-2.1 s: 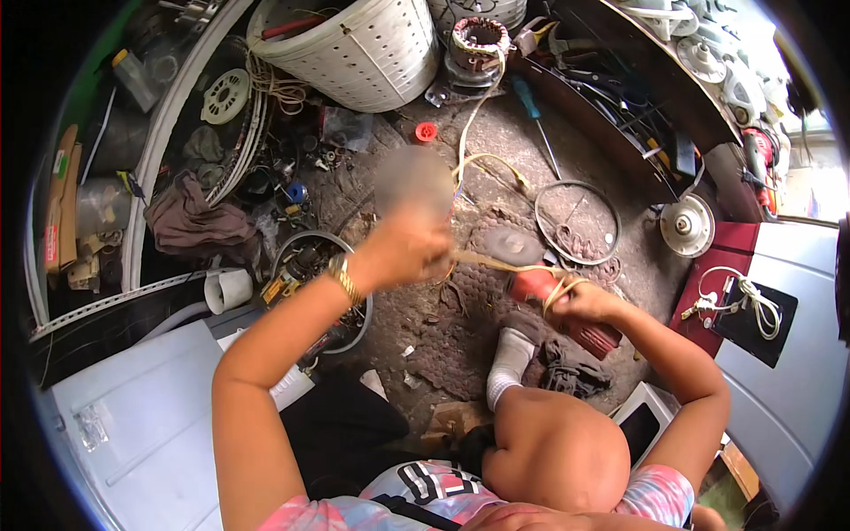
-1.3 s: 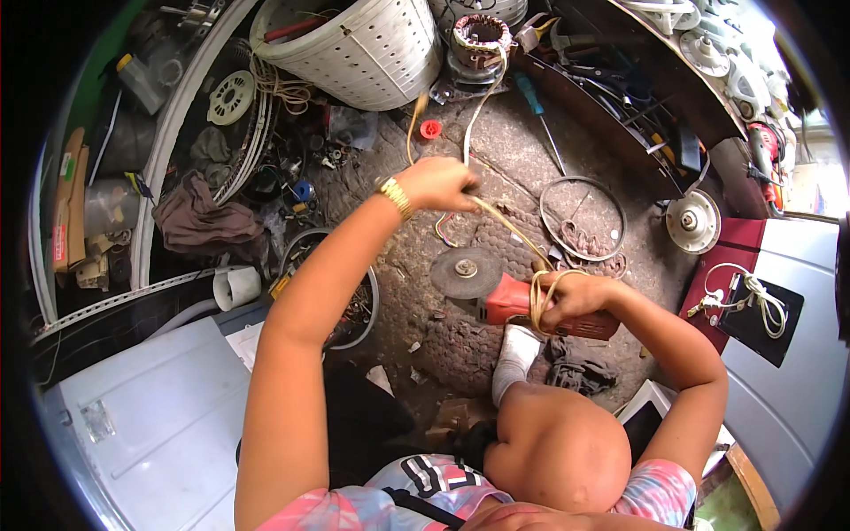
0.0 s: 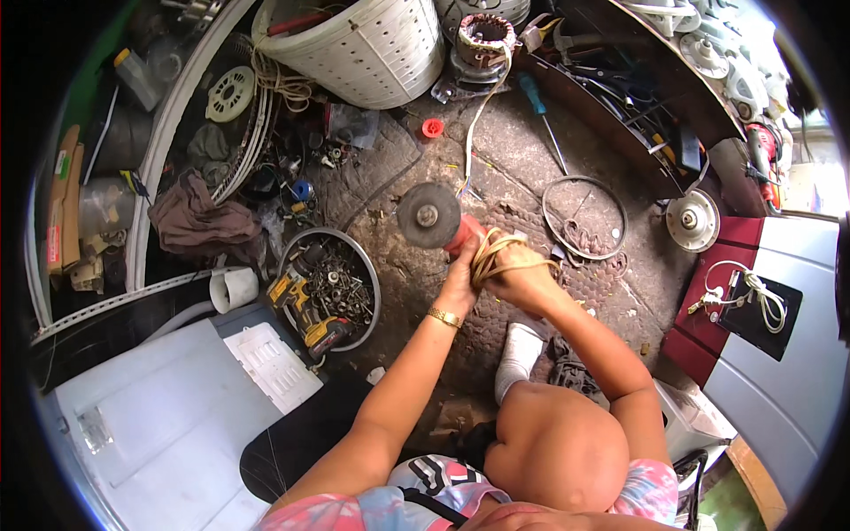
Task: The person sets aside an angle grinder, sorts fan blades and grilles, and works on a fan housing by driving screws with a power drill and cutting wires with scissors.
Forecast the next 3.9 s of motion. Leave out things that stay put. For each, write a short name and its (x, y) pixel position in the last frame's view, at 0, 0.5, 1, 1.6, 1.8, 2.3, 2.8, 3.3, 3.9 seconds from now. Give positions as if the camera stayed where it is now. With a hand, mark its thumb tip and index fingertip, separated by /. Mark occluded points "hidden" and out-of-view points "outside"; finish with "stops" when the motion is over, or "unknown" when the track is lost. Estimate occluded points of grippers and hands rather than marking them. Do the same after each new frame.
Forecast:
red angle grinder: (465, 242) (460, 252) (453, 265) (443, 152) (451, 147) (440, 141) stops
left hand: (475, 239)/(490, 237) (464, 240)/(473, 244) (445, 245)/(450, 248) (427, 133)/(436, 139) (429, 132)/(442, 134) (389, 188)/(381, 178) (316, 521)/(283, 502) (494, 517)/(501, 513) (468, 491)/(459, 497)
right hand: (486, 283)/(494, 259) (480, 324)/(479, 277) (511, 357)/(498, 342) (578, 278)/(576, 265) (601, 292)/(602, 282) (616, 371)/(626, 356) (679, 384)/(697, 364) (585, 515)/(611, 508) (644, 503)/(654, 496)

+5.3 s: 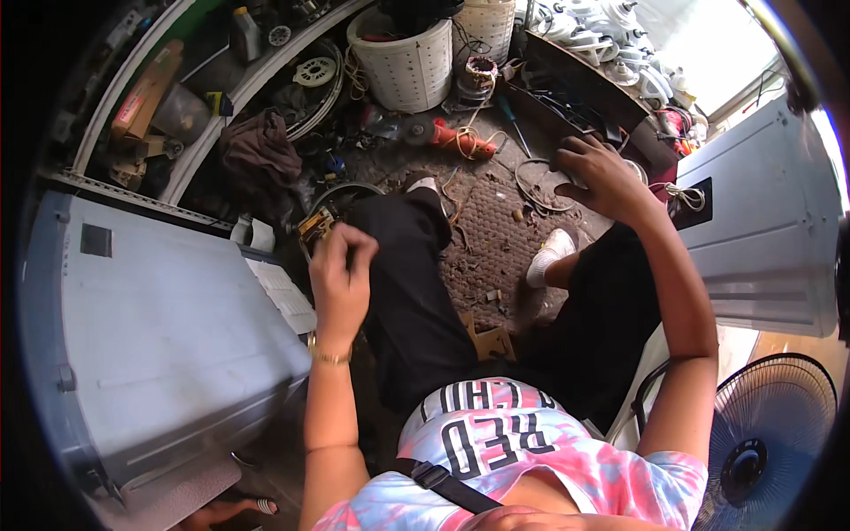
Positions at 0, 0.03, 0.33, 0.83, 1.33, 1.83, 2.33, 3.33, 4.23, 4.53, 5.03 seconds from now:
brown rag: (260, 146) (260, 146) (260, 146) (260, 146) (230, 146) (299, 68) (413, 128) (287, 218) stops
clear plastic bag: hidden hidden hidden hidden hidden hidden (297, 183) (297, 183) (392, 171) (403, 177) (457, 181)
clear round plastic lid: hidden hidden hidden hidden hidden hidden (284, 199) (284, 199) (379, 169) (400, 169) (457, 186)
left hand: (374, 246)/(365, 251) (386, 266)/(377, 272) (398, 378)/(402, 377) (303, 188)/(303, 186) (248, 151)/(254, 158) (268, 44)/(289, 33) (401, 123)/(397, 118) (292, 199)/(277, 199) (387, 177)/(387, 168) (401, 190)/(403, 175) (331, 170)/(324, 166)
right hand: (564, 193)/(561, 162) (572, 191)/(571, 162) (568, 195)/(562, 171) (538, 218)/(518, 187) (543, 191)/(526, 163) (443, 110)/(427, 99) (436, 128)/(427, 125) (463, 217)/(468, 194) (402, 188)/(387, 170) (410, 190)/(397, 175) (457, 195)/(451, 184)

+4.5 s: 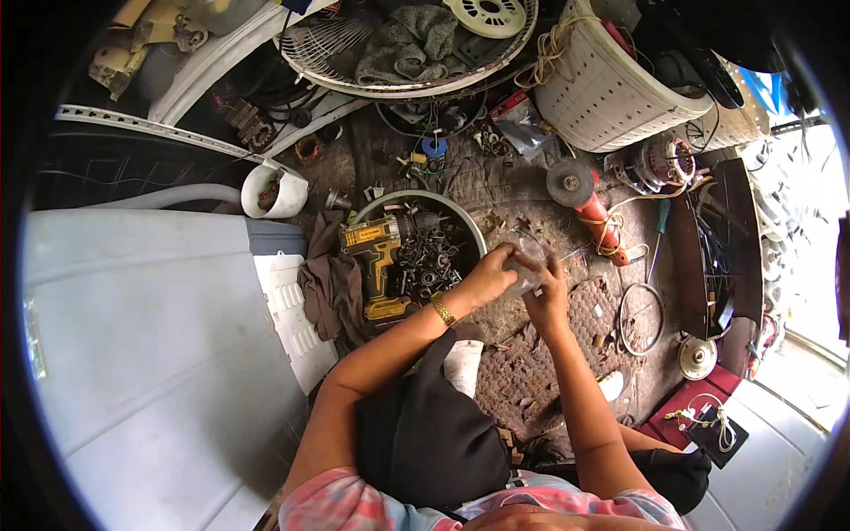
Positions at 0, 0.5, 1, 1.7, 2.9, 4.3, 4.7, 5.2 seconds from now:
clear plastic bag: (523, 265) (568, 274) hidden hidden hidden hidden (584, 274) (584, 274)
clear round plastic lid: (527, 252) (564, 282) (549, 279) (527, 277) (540, 276) (549, 275) (545, 279) (538, 285)
small copper coil: (308, 150) (308, 150) (308, 150) (264, 159) (254, 195) (383, 121) stops
round metal hub part: (336, 200) (336, 200) (336, 200) (336, 200) (336, 200) (418, 162) (590, 264) (724, 234)
left hand: (510, 275)/(522, 253) (421, 167)/(414, 153) (341, 157)/(341, 138) (305, 163)/(293, 146) (283, 190)/(272, 180) (402, 176)/(390, 162) (554, 269)/(560, 245) (535, 311)/(549, 287)
right hand: (523, 291)/(520, 264) (556, 287)/(559, 271) (550, 285)/(555, 269) (539, 281)/(542, 268) (546, 281)/(549, 268) (555, 279)/(558, 266) (572, 284)/(590, 248) (683, 235)/(693, 230)

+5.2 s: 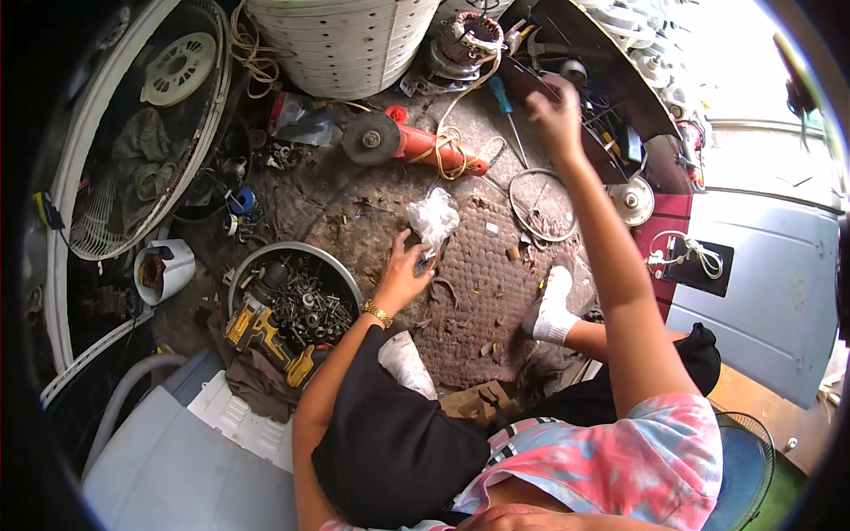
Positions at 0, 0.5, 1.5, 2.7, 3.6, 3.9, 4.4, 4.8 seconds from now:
clear plastic bag: (432, 216) (392, 243) (402, 249) (243, 286) (311, 246) (368, 205) (359, 239) (364, 239)
clear round plastic lid: (419, 244) (413, 257) (402, 224) (315, 261) hidden hidden hidden hidden
round metal hub part: (571, 74) (539, 59) stops
left hand: (431, 270)/(428, 240) (399, 237)/(402, 230) (379, 237)/(393, 231) (227, 268)/(219, 254) (300, 243)/(292, 236) (345, 243)/(339, 239) (278, 234)/(297, 225) (332, 222)/(331, 226)
right hand: (532, 101)/(542, 88) (421, 238)/(430, 207) (413, 223)/(416, 220) (335, 284)/(326, 277) (338, 263)/(343, 221) (398, 172)/(394, 170) (395, 220)/(397, 206) (373, 224)/(367, 209)

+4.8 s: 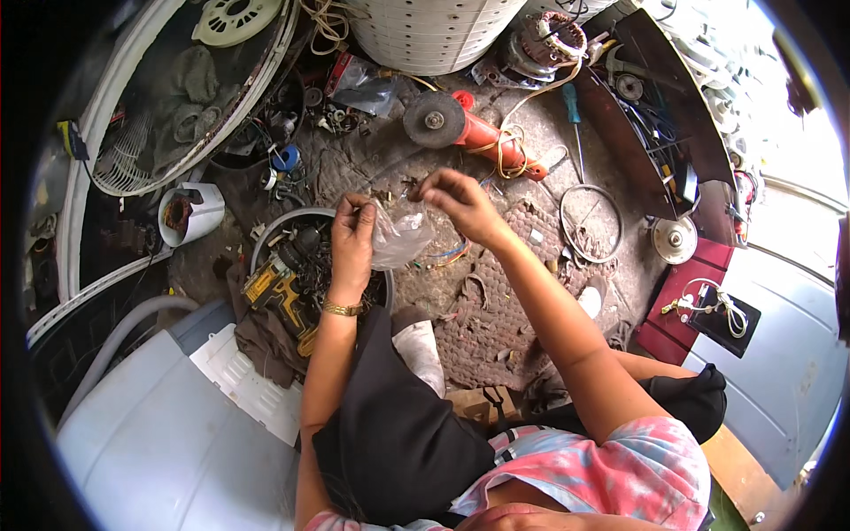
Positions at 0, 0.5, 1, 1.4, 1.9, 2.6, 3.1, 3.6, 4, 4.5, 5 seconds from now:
red angle grinder: (471, 131) (471, 131) (471, 131) (471, 131) (471, 131) (369, 153) (346, 174) stops
clear plastic bag: (397, 235) (430, 236) (441, 231) (420, 236) (453, 243) (447, 249) (435, 252) (418, 259) (436, 253) (439, 243) (420, 219)
red plastic cap nut: (462, 100) (462, 100) (453, 103) (435, 165) (442, 241) (439, 248) (428, 250) (416, 255) (427, 248) (428, 246) hidden
small blue and black part: hidden hidden hidden hidden hidden hidden hidden hidden hidden (470, 79) (431, 245)
left hand: (365, 210)/(364, 214) (409, 265)/(405, 249) (411, 239)/(416, 222) (392, 240)/(399, 215) (426, 238)/(429, 226) (427, 245)/(428, 234) (419, 246)/(421, 234) (399, 250)/(402, 243) (415, 253)/(419, 230) (421, 246)/(419, 215) (414, 248)/(403, 205)
right hand: (408, 219)/(403, 202) (432, 201)/(434, 198) (461, 102)/(453, 95) (439, 164)/(448, 160) (460, 111)/(458, 105) (378, 189)/(375, 141) (411, 96)/(436, 88) (450, 98)/(473, 83) (467, 89)/(479, 73) (468, 89)/(473, 81) (431, 220)/(422, 219)

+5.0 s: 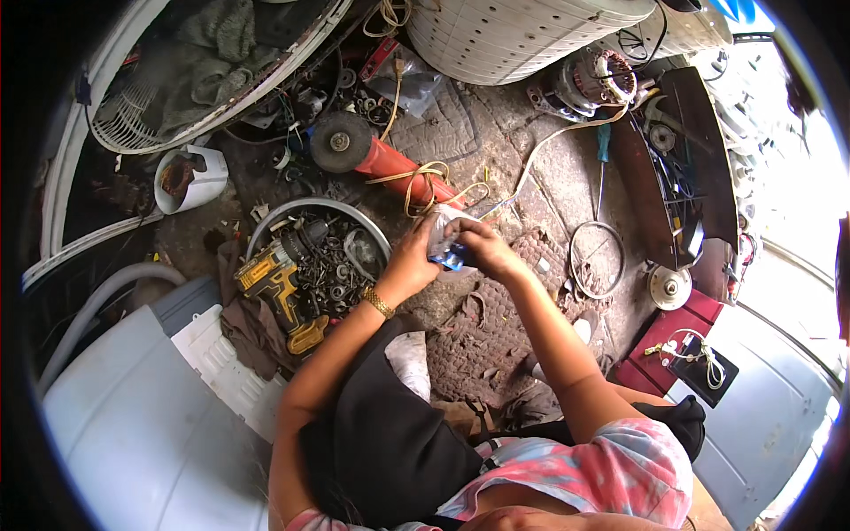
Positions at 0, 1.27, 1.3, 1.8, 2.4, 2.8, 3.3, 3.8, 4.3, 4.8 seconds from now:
clear plastic bag: (448, 232) (459, 263) (459, 263) (459, 263) hidden hidden hidden hidden hidden hidden
white wire fan grille: hidden (221, 84) (221, 93) (282, 197) (511, 300) (570, 293) (578, 337) stops
white round slotted motor cover: hidden (295, 28) (297, 42) (390, 205) (568, 343) (593, 330) (609, 361) (609, 361) (609, 361) (583, 338)
grey-green cloth: hidden (223, 138) (225, 149) (306, 312) (481, 370) (535, 331) (560, 401) stops
black plastic fan base plate: hidden (216, 40) (215, 50) (294, 173) (555, 296) (601, 287) (606, 319) (606, 319) (606, 319) (586, 341)
grey fan blade: hidden hidden hidden hidden (550, 259) (596, 270) (614, 400) stops
clear parts packet with red label: hidden (116, 120) (117, 129) (155, 238) (482, 330) (574, 282) (609, 442) (553, 305) (571, 249) (546, 218)
left hand: (435, 259)/(433, 214) (166, 197)/(177, 177) (169, 218)/(178, 195) (234, 360)/(240, 330) (322, 425)/(324, 398) (422, 355)/(422, 329) (459, 252)/(449, 222) (513, 252)/(507, 208) (535, 208)/(512, 175) (547, 318)/(554, 288)
right hand: (459, 235)/(448, 232) (325, 82)/(343, 64) (322, 99)/(340, 79) (408, 301)/(421, 255) (543, 395)/(544, 378) (569, 370)/(568, 361) (634, 452)/(662, 435) (702, 427)/(717, 418) (674, 383)/(686, 364) (580, 353)/(606, 308)

